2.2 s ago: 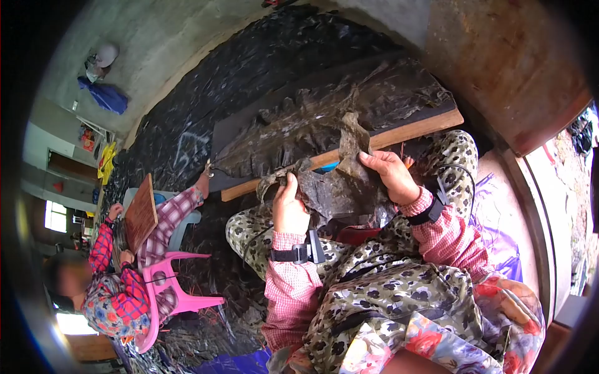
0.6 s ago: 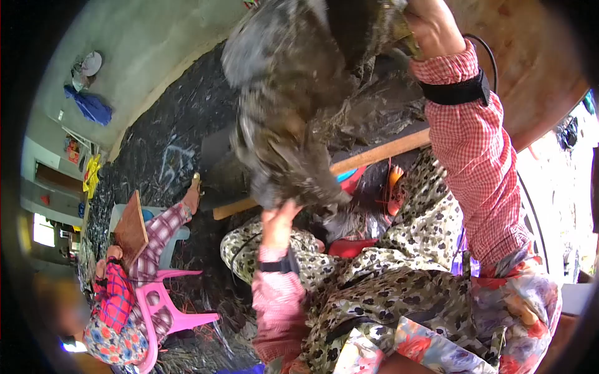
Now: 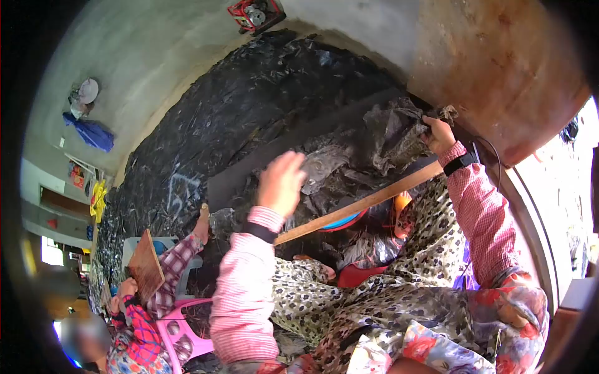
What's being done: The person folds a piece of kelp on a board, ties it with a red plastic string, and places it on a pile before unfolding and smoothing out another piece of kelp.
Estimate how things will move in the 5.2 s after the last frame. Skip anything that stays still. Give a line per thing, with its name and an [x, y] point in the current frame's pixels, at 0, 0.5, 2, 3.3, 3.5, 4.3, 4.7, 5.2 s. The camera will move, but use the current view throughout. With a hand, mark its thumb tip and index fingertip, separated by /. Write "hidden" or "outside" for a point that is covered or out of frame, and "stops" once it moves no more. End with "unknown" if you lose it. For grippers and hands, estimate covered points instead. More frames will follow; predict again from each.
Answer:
large dark kelp sheet: [360, 154] [344, 156] [307, 171] [331, 158] [330, 160] [333, 164] [317, 165] [316, 170]
small ragged kelp scrap: hidden hidden hidden hidden hidden hidden [199, 235] [216, 188]
left hand: [299, 175]/[296, 157] [313, 198]/[300, 171] [238, 244]/[224, 235] [246, 233]/[243, 230] [253, 240]/[250, 241] [261, 252]/[257, 254] [219, 244]/[210, 231] [233, 224]/[191, 220]
right hand: [423, 116]/[422, 119] [418, 119]/[417, 122] [271, 195]/[261, 189] [269, 215]/[262, 205] [267, 215]/[258, 206] [261, 215]/[259, 210] [245, 239]/[245, 220] [229, 180]/[226, 189]

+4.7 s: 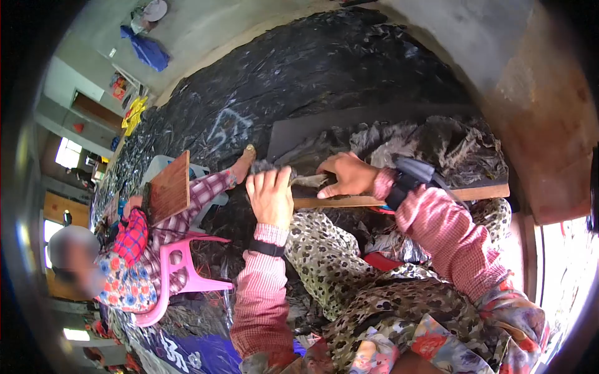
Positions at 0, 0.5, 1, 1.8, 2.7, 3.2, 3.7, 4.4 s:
large dark kelp sheet: [412, 148] [416, 151] [399, 164] [369, 153] [407, 133] [397, 138] [381, 173] [385, 167]
small ragged kelp scrap: [271, 171] [314, 132] [372, 103] [225, 222] hidden hidden hidden hidden
left hand: [290, 186]/[287, 170] [318, 171]/[277, 153] [376, 176]/[377, 182] [337, 184]/[341, 173] [327, 166]/[337, 156] [339, 178]/[331, 170] [333, 180]/[325, 170] [344, 183]/[333, 171]
right hand: [320, 189]/[321, 172] [331, 128]/[323, 136] [382, 94]/[387, 88] [261, 168]/[265, 151] [355, 168]/[352, 144] [345, 157]/[355, 153] [347, 157]/[351, 158] [361, 128]/[360, 125]

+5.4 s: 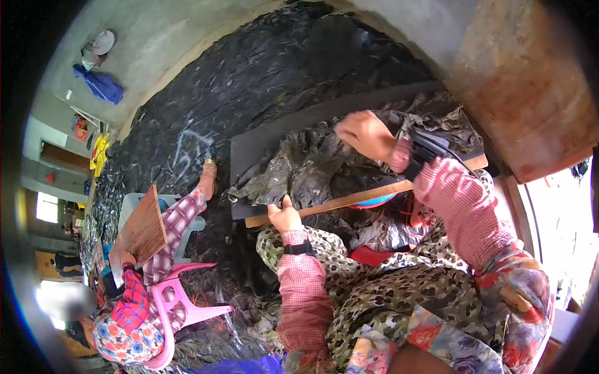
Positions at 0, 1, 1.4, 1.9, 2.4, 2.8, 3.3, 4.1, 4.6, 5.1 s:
large dark kelp sheet: [332, 157] [382, 143] [395, 141] [395, 135] [400, 143] [405, 142] [391, 144] [384, 136] [372, 148] [366, 152]
left hand: [284, 195]/[282, 195] [346, 175]/[345, 156] [382, 153]/[377, 138] [382, 145]/[359, 131] [372, 170]/[379, 155] [372, 175]/[378, 157] [377, 177]/[380, 159] [359, 131]/[355, 120] [289, 117]/[288, 117] [299, 155]/[291, 149]
right hand: [344, 140]/[342, 133] [417, 143]/[411, 140] [415, 137]/[414, 128] [418, 128]/[414, 120] [439, 140]/[434, 135] [447, 135]/[439, 120] [456, 133]/[448, 124] [390, 160]/[387, 143] stops

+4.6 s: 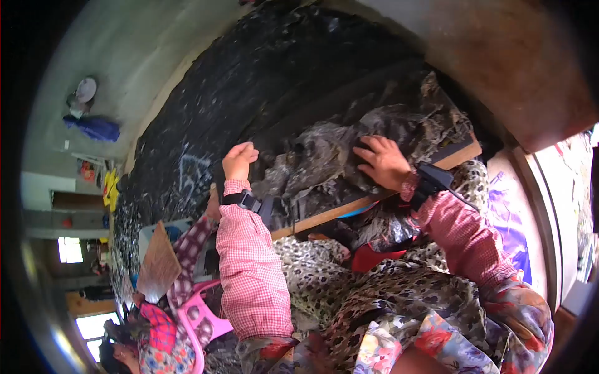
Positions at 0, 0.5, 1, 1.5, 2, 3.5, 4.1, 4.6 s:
large dark kelp sheet: [342, 157] [337, 162] [328, 165] [332, 161] [345, 160] [330, 170] [334, 178] [346, 157]
left hand: [252, 144]/[253, 143] [273, 176]/[265, 171] [280, 177]/[269, 165] [300, 188]/[290, 170] [325, 200]/[326, 179] [329, 189]/[322, 165] [329, 191]/[323, 170] [331, 187]/[324, 164]
right hand: [363, 167]/[357, 148] [364, 165]/[358, 147] [362, 166]/[357, 148] [363, 165]/[357, 148] [364, 165]/[358, 147] [315, 140]/[314, 130] [293, 159]/[290, 158] [367, 118]/[368, 110]

